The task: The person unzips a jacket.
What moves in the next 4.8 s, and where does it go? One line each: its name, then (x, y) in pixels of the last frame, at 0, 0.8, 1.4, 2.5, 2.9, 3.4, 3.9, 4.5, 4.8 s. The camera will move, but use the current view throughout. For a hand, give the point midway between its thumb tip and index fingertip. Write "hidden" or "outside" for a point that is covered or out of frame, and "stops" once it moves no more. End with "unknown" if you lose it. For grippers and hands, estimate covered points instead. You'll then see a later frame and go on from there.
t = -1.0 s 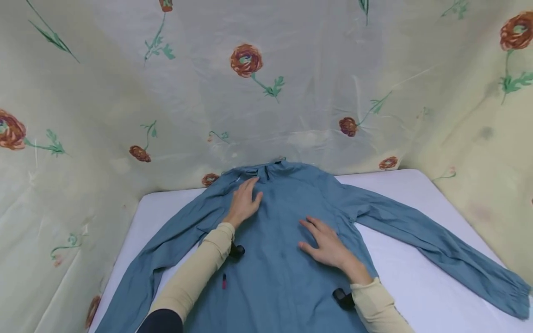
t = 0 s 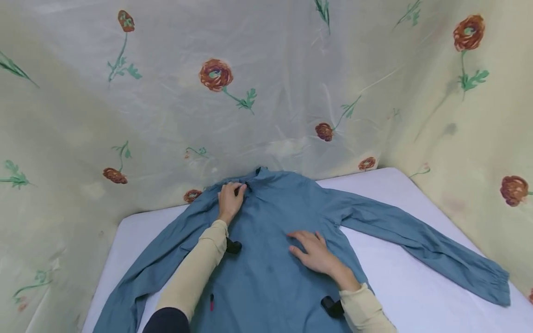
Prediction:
left hand: (258, 185) (254, 180) (253, 184) (253, 187) (252, 182) (250, 178) (247, 177) stops
right hand: (297, 236) (258, 188) (260, 189) (258, 198) (259, 200) (260, 201) (260, 204) (260, 207) (260, 208)

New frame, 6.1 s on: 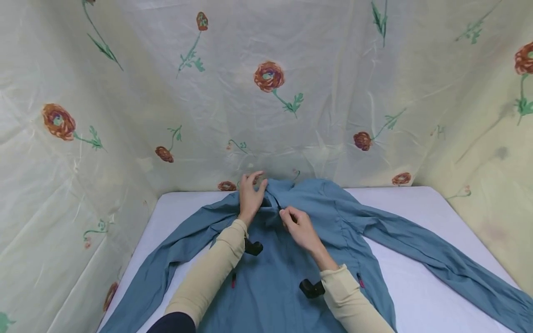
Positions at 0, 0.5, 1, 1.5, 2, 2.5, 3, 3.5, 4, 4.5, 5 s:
left hand: (278, 177) (286, 195) (288, 194) (288, 191) (286, 189) (283, 187) (282, 185) (280, 185) (279, 184) (279, 184) (287, 204)

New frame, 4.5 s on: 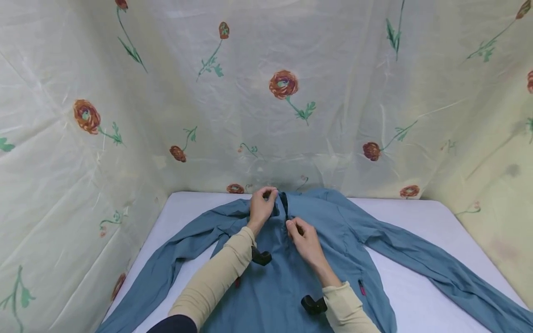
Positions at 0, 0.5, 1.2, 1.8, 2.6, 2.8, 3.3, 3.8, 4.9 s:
left hand: (287, 189) (294, 209) (293, 202) (292, 200) (290, 197) (290, 197) (296, 206) (289, 215) (293, 225)
right hand: (298, 223) (298, 222) (297, 222) (298, 226) (298, 230) (298, 231) (299, 232) stops

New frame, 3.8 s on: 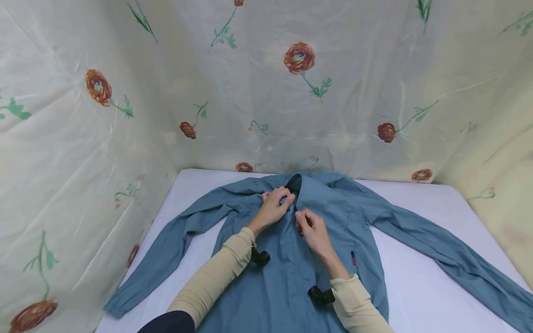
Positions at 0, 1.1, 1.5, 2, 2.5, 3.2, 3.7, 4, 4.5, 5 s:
left hand: (299, 197) (302, 207) (302, 203) (300, 202) (300, 200) (300, 215) (299, 207) (303, 208) (298, 209) (298, 213)
right hand: (305, 215) (307, 217) (308, 220) (308, 225) (308, 229) (307, 229) (306, 230) (305, 223) (305, 228) (303, 228)

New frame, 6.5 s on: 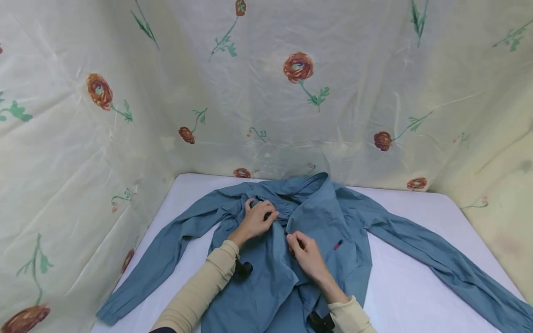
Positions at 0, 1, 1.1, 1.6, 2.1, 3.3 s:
left hand: (287, 212) (284, 211) (283, 210) (286, 221) (282, 213) (283, 230)

